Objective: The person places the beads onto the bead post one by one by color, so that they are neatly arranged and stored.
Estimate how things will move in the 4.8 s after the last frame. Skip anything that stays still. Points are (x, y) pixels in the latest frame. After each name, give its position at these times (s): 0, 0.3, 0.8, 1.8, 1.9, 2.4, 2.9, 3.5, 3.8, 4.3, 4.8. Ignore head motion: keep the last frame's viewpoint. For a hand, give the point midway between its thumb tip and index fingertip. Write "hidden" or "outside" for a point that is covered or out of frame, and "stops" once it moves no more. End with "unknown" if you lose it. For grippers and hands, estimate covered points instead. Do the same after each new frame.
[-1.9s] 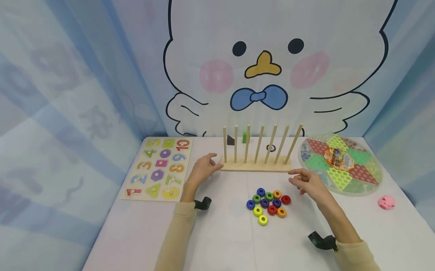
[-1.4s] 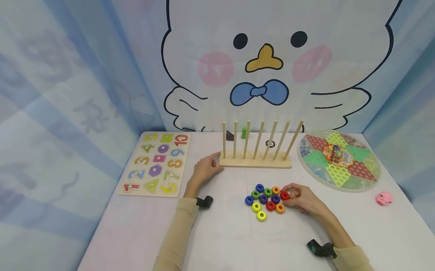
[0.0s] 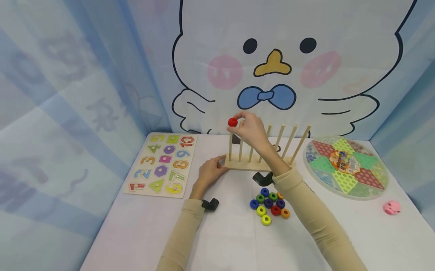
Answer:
red bead: (232, 122) (232, 125) (230, 159) stops
red bead: (276, 211) (276, 211) (276, 211) (266, 181) (259, 164) (234, 120) (230, 155) stops
orange bead: (280, 196) (280, 196) (280, 196) (280, 196) (280, 196) (280, 196) (280, 196) (281, 194) (280, 186) (252, 119) (240, 159)
right hand: (232, 125) (231, 127) (261, 162) (266, 181) (259, 166) (235, 122) (255, 147) (281, 192) (278, 183) (250, 123) (249, 126)

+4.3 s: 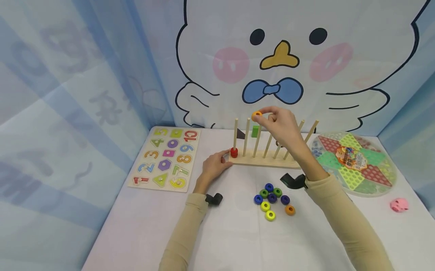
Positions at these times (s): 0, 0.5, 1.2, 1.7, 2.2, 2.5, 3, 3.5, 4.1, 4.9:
orange bead: (258, 114) (244, 155) stops
orange bead: (290, 210) (290, 210) (289, 210) (283, 191) (259, 127) (250, 112) (247, 122) (245, 151) stops
green bead: (277, 192) (277, 192) (277, 192) (277, 192) (277, 192) (277, 192) (277, 192) (277, 192) (278, 189) (269, 112)
right hand: (256, 118) (255, 121) (289, 201) (282, 191) (258, 129) (250, 116) (251, 121) (275, 176) (278, 186) (269, 114)

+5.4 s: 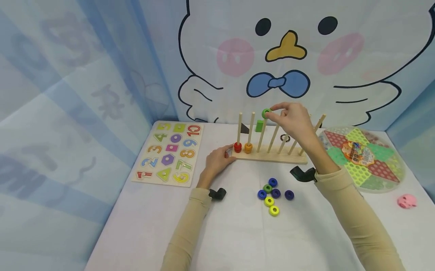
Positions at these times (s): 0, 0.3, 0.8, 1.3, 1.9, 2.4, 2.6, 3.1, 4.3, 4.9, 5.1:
green bead: (266, 113) (258, 151) stops
green bead: (267, 188) (267, 188) (267, 188) (268, 188) (269, 161) (273, 106) (268, 108) (259, 147) stops
purple bead: (289, 195) (289, 195) (289, 195) (289, 195) (289, 195) (289, 195) (289, 195) (289, 195) (291, 168) (286, 109) (283, 111)
right hand: (269, 112) (276, 125) (268, 180) (268, 188) (270, 159) (275, 109) (271, 109) (276, 119) (288, 168) (283, 110) (280, 112)

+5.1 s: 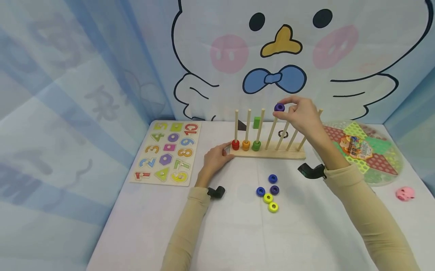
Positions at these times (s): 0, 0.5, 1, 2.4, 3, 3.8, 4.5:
purple bead: (279, 108) (267, 148) stops
purple bead: (275, 190) (275, 190) (274, 190) (283, 102) (280, 108) (268, 144) (268, 144)
blue bead: (273, 178) (273, 178) (273, 178) (273, 178) (273, 178) (273, 178) (275, 165)
right hand: (277, 109) (281, 119) (274, 182) (282, 104) (280, 109) (274, 169) (276, 165)

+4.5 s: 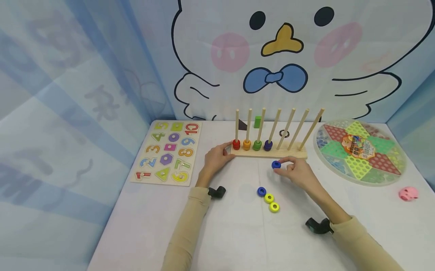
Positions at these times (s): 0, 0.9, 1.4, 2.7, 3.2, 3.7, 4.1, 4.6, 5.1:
blue bead: (276, 165) (295, 107) (278, 147) stops
blue bead: (262, 192) (262, 192) (262, 192) (269, 164) (299, 102) (286, 131) (279, 144) stops
right hand: (278, 164) (296, 109) (286, 138) (268, 165) (297, 105) (295, 110) (282, 155) (267, 193) (271, 187)

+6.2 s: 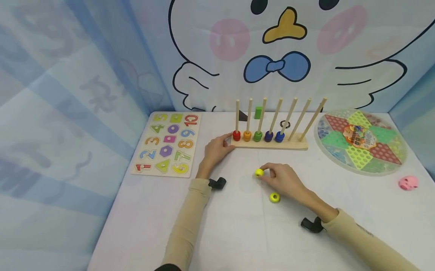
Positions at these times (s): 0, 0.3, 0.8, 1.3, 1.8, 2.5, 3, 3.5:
yellow bead: (259, 172) (288, 134) (315, 95) (309, 97) (294, 131) (289, 139) stops
yellow bead: (275, 197) (275, 197) (275, 197) (275, 197) (275, 197) (273, 196) (273, 193) (307, 118)
right hand: (261, 172) (289, 136) (315, 99) (314, 98) (311, 100) (273, 191) (272, 192) (300, 126)

